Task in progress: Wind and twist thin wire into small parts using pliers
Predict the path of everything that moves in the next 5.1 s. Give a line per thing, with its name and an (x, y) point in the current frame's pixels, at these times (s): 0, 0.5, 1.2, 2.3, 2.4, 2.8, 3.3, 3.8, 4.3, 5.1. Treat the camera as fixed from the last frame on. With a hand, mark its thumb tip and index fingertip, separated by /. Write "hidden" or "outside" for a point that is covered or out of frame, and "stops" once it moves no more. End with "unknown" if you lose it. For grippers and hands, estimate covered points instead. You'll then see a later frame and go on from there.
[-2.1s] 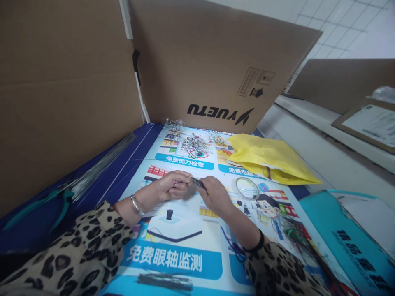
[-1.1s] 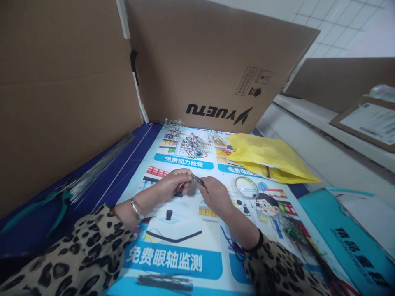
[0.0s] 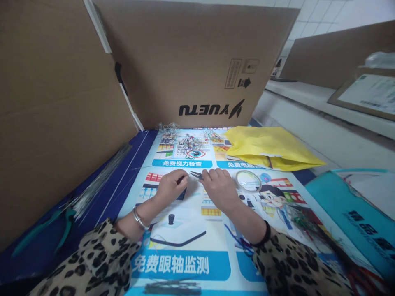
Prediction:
left hand: (185, 178)/(188, 181) (184, 181)/(187, 184) (187, 177)/(190, 177) (182, 177)/(186, 178) (183, 176)/(186, 176) (183, 173)/(184, 175) (185, 175)/(186, 178) (185, 169)/(186, 174) (181, 166)/(181, 171) (185, 170)/(185, 176)
right hand: (202, 181)/(204, 173) (200, 182)/(205, 178) (200, 182)/(205, 178) (201, 182)/(205, 180) (200, 184)/(206, 182) (199, 184)/(205, 183) (199, 183)/(204, 183) (201, 180)/(206, 183) (199, 181)/(205, 188) (200, 183)/(206, 188)

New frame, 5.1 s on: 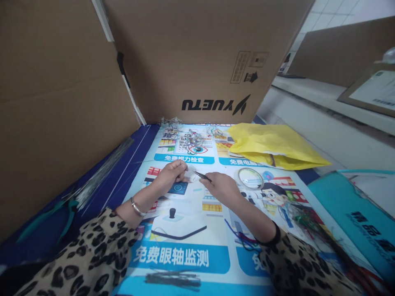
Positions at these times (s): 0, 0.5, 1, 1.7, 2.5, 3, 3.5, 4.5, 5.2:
thin silver wire piece: (189, 168) (191, 170) (191, 171) (191, 172) (191, 174) stops
left hand: (187, 166)/(187, 171) (189, 168)/(189, 173) (189, 170)/(188, 176) (187, 173)/(187, 176) (188, 174)/(187, 176) (185, 174)/(186, 177) (186, 173)/(186, 175) (184, 178)/(187, 179) (188, 175)/(188, 177)

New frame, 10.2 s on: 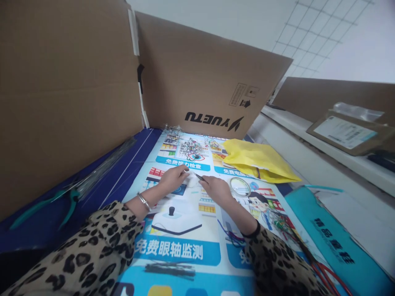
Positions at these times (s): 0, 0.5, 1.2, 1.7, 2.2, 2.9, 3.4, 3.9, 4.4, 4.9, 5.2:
thin silver wire piece: (191, 171) (189, 171) (190, 175) stops
left hand: (187, 173)/(189, 171) (185, 172)/(188, 173) (186, 175)/(186, 178) (187, 175)/(188, 177) (186, 176)/(188, 178) (188, 179)/(188, 182) (185, 173)/(185, 176) (185, 176)/(187, 178) stops
right hand: (201, 180)/(203, 181) (201, 182)/(203, 184) (200, 185)/(203, 184) (201, 185)/(203, 185) (198, 187)/(201, 185) stops

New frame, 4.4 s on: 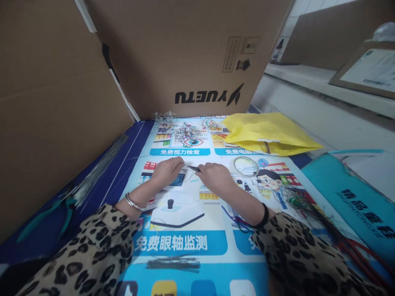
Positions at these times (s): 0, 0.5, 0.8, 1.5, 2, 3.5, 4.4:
yellow-handled needle-nose pliers: (197, 169) (197, 170) (196, 170) (200, 165) (199, 165) (216, 165) (216, 165)
thin silver wire piece: (186, 165) (186, 165) (186, 166) (187, 158) (183, 158) (183, 158) (183, 163)
left hand: (182, 165)/(184, 167) (182, 164)/(184, 167) (183, 165)/(185, 168) (185, 161)/(187, 159) (182, 156)/(181, 161) (179, 155)/(181, 163) (183, 163)/(180, 166)
right hand: (197, 174)/(202, 172) (197, 174)/(202, 173) (196, 175)/(201, 173) (198, 168)/(203, 169) (197, 168)/(201, 171) (186, 158)/(187, 162) (185, 164)/(188, 166)

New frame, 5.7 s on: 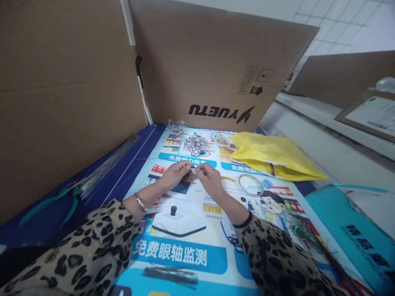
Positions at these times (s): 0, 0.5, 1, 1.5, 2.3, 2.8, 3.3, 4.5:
thin silver wire piece: (194, 168) (194, 168) (194, 171) (192, 168) (189, 168) (189, 170) (193, 166) (184, 169)
left hand: (192, 166)/(194, 170) (192, 169)/(193, 173) (189, 171)/(191, 175) (189, 167)/(189, 171) (185, 163)/(186, 166) (184, 162)/(184, 166) (190, 168)/(192, 167) (181, 160)/(182, 163)
right hand: (199, 170)/(197, 173) (197, 172)/(194, 173) (197, 174)/(194, 176) (198, 170)/(195, 173) (191, 173)/(191, 169) (194, 170)/(193, 174) (196, 169)/(194, 169) (188, 173)/(189, 174)

